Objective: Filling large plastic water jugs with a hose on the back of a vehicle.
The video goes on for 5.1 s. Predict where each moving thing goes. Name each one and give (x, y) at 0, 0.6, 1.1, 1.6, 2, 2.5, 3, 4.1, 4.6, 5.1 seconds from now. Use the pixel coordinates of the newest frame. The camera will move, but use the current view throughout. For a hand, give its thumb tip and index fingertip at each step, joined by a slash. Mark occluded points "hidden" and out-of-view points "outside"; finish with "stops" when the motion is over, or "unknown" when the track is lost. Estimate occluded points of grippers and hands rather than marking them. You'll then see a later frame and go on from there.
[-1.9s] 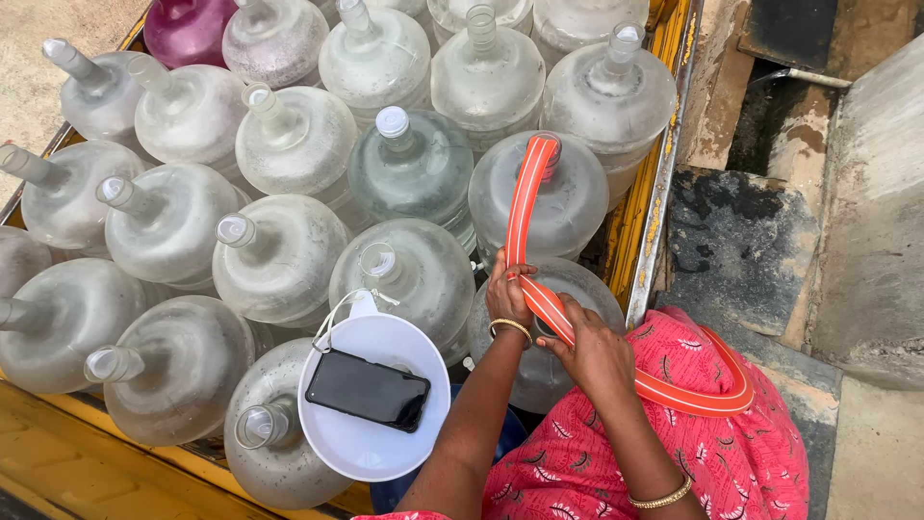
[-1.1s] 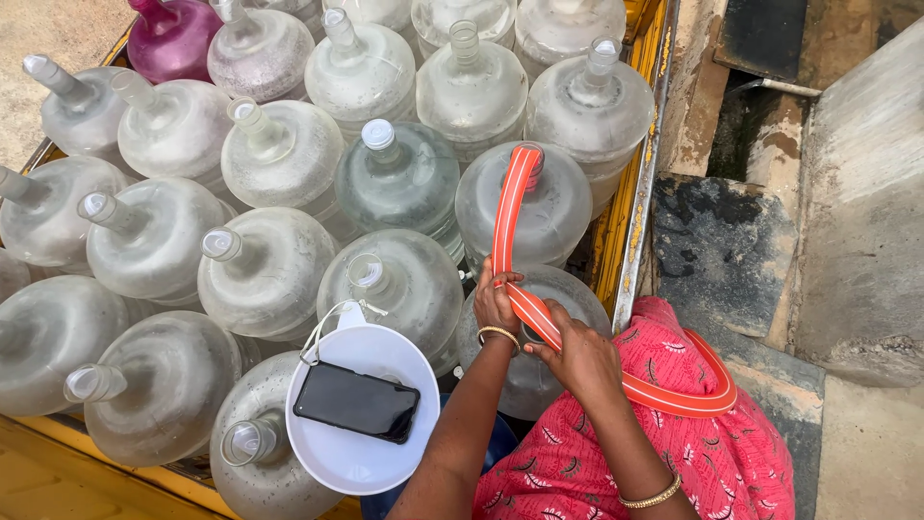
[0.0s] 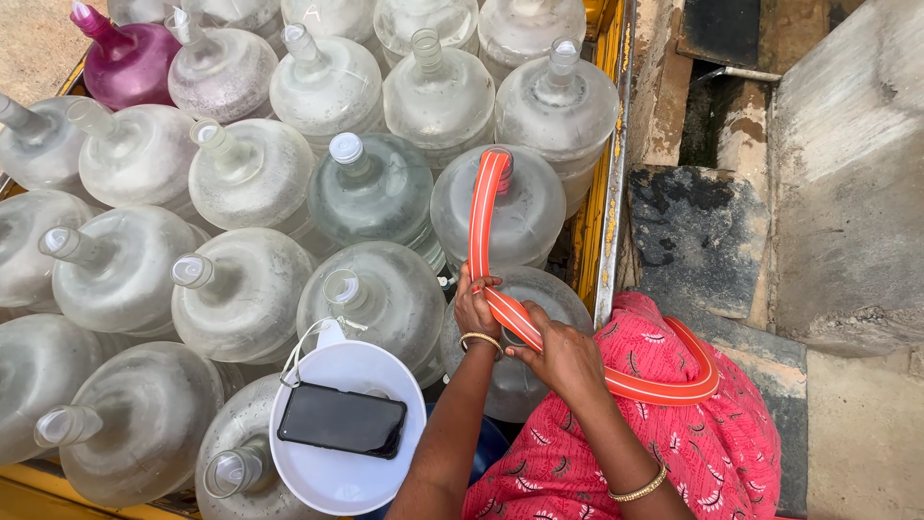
right hand: (506, 356)/(529, 304) (507, 356)/(530, 300) (508, 354)/(535, 313) (508, 353)/(539, 316) (510, 354)/(544, 320) (512, 352)/(542, 324) (511, 353)/(540, 324) (510, 353)/(541, 322) (510, 353)/(545, 320) (510, 353)/(547, 330)

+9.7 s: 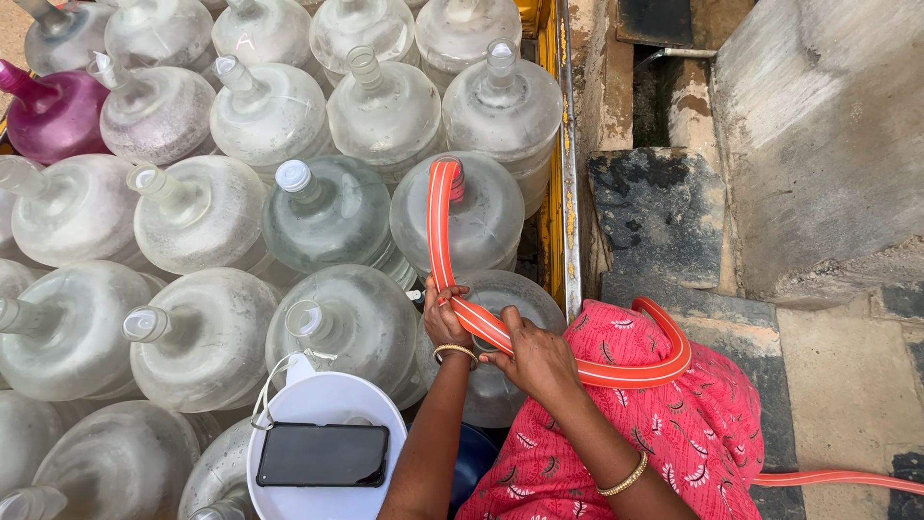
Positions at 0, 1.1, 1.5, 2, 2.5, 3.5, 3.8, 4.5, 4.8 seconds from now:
right hand: (482, 360)/(511, 327) (482, 361)/(507, 321) (482, 360)/(506, 321) (481, 359)/(504, 318) (481, 359)/(497, 306) stops

